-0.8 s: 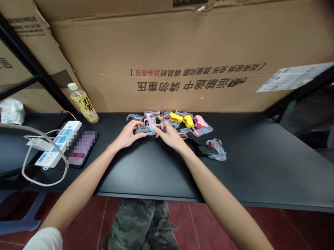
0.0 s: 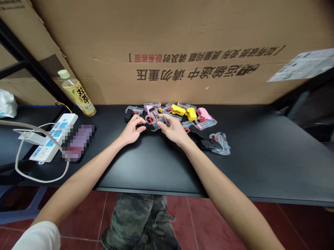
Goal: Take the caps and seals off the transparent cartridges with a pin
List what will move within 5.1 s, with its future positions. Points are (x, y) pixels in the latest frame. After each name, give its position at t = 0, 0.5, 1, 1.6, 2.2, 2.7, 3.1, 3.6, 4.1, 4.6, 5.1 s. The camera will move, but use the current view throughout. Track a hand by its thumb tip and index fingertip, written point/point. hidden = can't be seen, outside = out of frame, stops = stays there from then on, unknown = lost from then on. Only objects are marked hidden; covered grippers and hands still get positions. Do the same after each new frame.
thin white-tipped pin: (164, 118) (168, 118) (164, 116) (149, 128) (150, 131) (150, 131) (147, 130) (146, 132) hidden hidden hidden
transparent cartridge: (156, 119) (163, 123) (164, 120) (165, 116) stops
black cap: (148, 126) (138, 124) (139, 123) (136, 128) (138, 129) (139, 132) stops
left hand: (144, 128)/(145, 127) (145, 122)/(145, 121) (138, 117)/(139, 115) (138, 115)/(138, 124) (137, 116)/(138, 125) (139, 118)/(140, 127) (139, 119)/(140, 128) (140, 121)/(139, 127) (137, 120)/(138, 127) (134, 118)/(137, 126) (136, 117)/(137, 125)
right hand: (155, 121)/(154, 118) (161, 121)/(163, 121) (161, 118)/(157, 113) (154, 131)/(149, 131) (154, 133)/(147, 131) (155, 134)/(146, 128) (155, 137)/(142, 127) (155, 141)/(141, 128) (159, 142)/(140, 127) stops

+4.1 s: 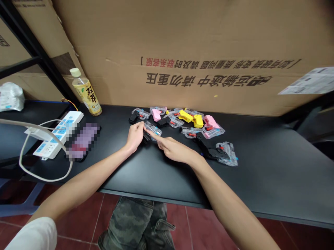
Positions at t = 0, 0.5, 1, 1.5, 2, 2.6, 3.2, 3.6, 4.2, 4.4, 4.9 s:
thin white-tipped pin: hidden hidden hidden hidden (167, 123) (166, 123) (164, 125) (167, 130) (167, 134) (166, 135) (165, 136)
black cap: (147, 135) (146, 134) (146, 135) (144, 135) (146, 132) (151, 127) (156, 128) (157, 130) (159, 135) stops
left hand: (143, 122)/(144, 130) (140, 120)/(143, 129) (143, 120)/(143, 128) (150, 122)/(146, 130) (150, 124)/(148, 127) (154, 130)/(154, 117) (158, 133)/(159, 125) (157, 134)/(159, 128) (158, 138)/(161, 134) (157, 139)/(158, 137) (156, 137)/(157, 139)
right hand: (164, 146)/(145, 130) (162, 145)/(145, 128) (164, 145)/(145, 128) (164, 143)/(146, 131) (175, 134)/(162, 121) (166, 128)/(159, 124) (166, 129)/(159, 122) (173, 134)/(163, 123) (173, 139)/(160, 128) (172, 140)/(160, 130) (169, 139)/(158, 130)

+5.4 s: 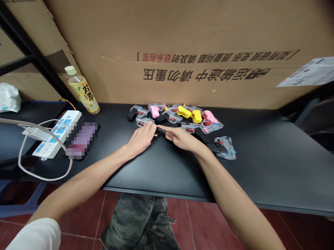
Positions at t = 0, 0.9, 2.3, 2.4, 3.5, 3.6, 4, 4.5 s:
thin white-tipped pin: (164, 130) (164, 124) (168, 113) (168, 113) (174, 110) (172, 114) (164, 125) (163, 130)
transparent cartridge: (139, 110) (139, 110) (164, 122) (164, 122) (160, 128) stops
black cap: (131, 115) hidden (154, 123) (153, 123) (148, 124) (147, 125) (143, 123) (149, 126)
left hand: (155, 132)/(154, 132) (148, 126)/(151, 118) (158, 123)/(153, 123) (158, 123)/(152, 124) (153, 124)/(154, 121) (152, 123)/(154, 122) (149, 119)/(149, 119) (153, 123)/(153, 124)
right hand: (168, 136)/(155, 126) (163, 130)/(158, 125) (163, 121)/(163, 111) (163, 121)/(162, 111) (174, 117)/(173, 113) (173, 119)/(170, 117) (163, 127)/(161, 133) (166, 129)/(163, 131)

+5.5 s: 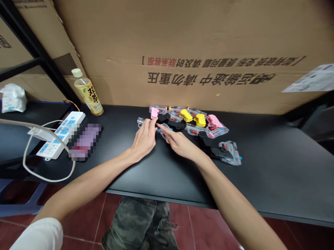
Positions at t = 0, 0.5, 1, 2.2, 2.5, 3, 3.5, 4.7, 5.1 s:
thin white-tipped pin: (166, 130) (170, 126) (175, 122) (162, 135) (160, 135) (167, 129) (173, 123) (180, 112) (178, 116)
black cap: (155, 127) (155, 126) (155, 129) (152, 134) (154, 135) (152, 134) (126, 111) (133, 115) (133, 115)
pink cap: (154, 112) (154, 112) (154, 112) (154, 112) (154, 112) (154, 112) (154, 112) (164, 124) (160, 126)
transparent cartridge: (161, 110) (161, 110) (161, 110) (161, 110) (161, 110) (161, 110) (161, 110) (172, 119) (170, 122)
left hand: (155, 128)/(158, 119) (155, 125)/(157, 118) (156, 123)/(157, 123) (151, 121)/(151, 129) (151, 124)/(150, 132) (150, 124)/(148, 131) (131, 107)/(132, 110) (165, 126)/(161, 124) (164, 125)/(157, 127)
right hand: (165, 134)/(156, 124) (170, 137)/(156, 124) (179, 128)/(170, 117) (169, 139)/(158, 129) (167, 140)/(156, 129) (169, 140)/(152, 127) (179, 129)/(171, 120) (170, 121)/(172, 114) (168, 123)/(168, 113)

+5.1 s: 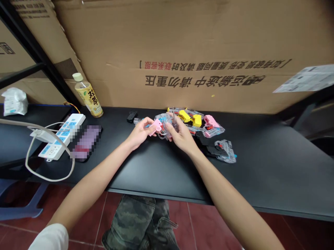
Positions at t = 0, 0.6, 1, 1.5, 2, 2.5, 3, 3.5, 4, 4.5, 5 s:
thin white-tipped pin: (174, 117) (179, 114) (159, 132) (162, 130) (159, 132) (162, 129) (165, 126) (160, 127) (162, 131) (159, 134) (159, 134)
pink cap: (156, 126) (147, 123) (148, 130) (150, 130) (150, 131) (151, 133) (150, 129) (153, 129) (148, 133) stops
left hand: (161, 125)/(154, 127) (150, 126)/(149, 118) (149, 126)/(154, 125) (148, 126)/(155, 127) (148, 127)/(154, 128) (147, 128)/(154, 129) (154, 126)/(156, 126) (155, 123)/(157, 128) (152, 122)/(153, 126) (155, 126)/(154, 129) (153, 126)/(154, 129)
right hand: (165, 123)/(164, 114) (175, 120)/(174, 113) (164, 134)/(157, 134) (166, 134)/(160, 132) (165, 135)/(158, 134) (168, 141)/(150, 130) (175, 134)/(160, 121) (158, 135)/(155, 124) (165, 133)/(156, 127) (165, 137)/(152, 134) (166, 136)/(155, 133)

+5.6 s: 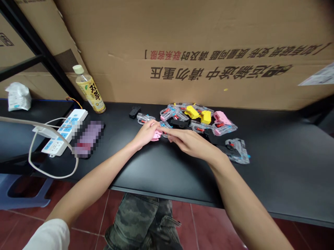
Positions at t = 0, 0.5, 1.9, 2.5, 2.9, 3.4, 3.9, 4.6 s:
thin white-tipped pin: hidden hidden (193, 103) (188, 105) (183, 107) (176, 110) (174, 109) (171, 117)
pink cap: (156, 135) (155, 134) (148, 103) stops
yellow cap: (192, 112) (192, 112) (194, 110) (170, 113) (167, 117) (168, 116) (169, 119) (169, 127)
transparent cartridge: (183, 107) (183, 107) (184, 105) (160, 111) (158, 113) (160, 112) (160, 114) (152, 115)
left hand: (158, 123)/(159, 128) (159, 123)/(159, 128) (153, 115)/(151, 108) (157, 110)/(156, 107) (157, 112)/(157, 110) (160, 114)/(158, 116) (158, 113)/(156, 114) (147, 111)/(147, 115)
right hand: (172, 136)/(157, 127) (176, 136)/(156, 127) (189, 113)/(194, 108) (171, 117)/(174, 104) (166, 122)/(165, 117) (165, 119)/(166, 117) (166, 119)/(170, 121) (165, 123)/(168, 127)

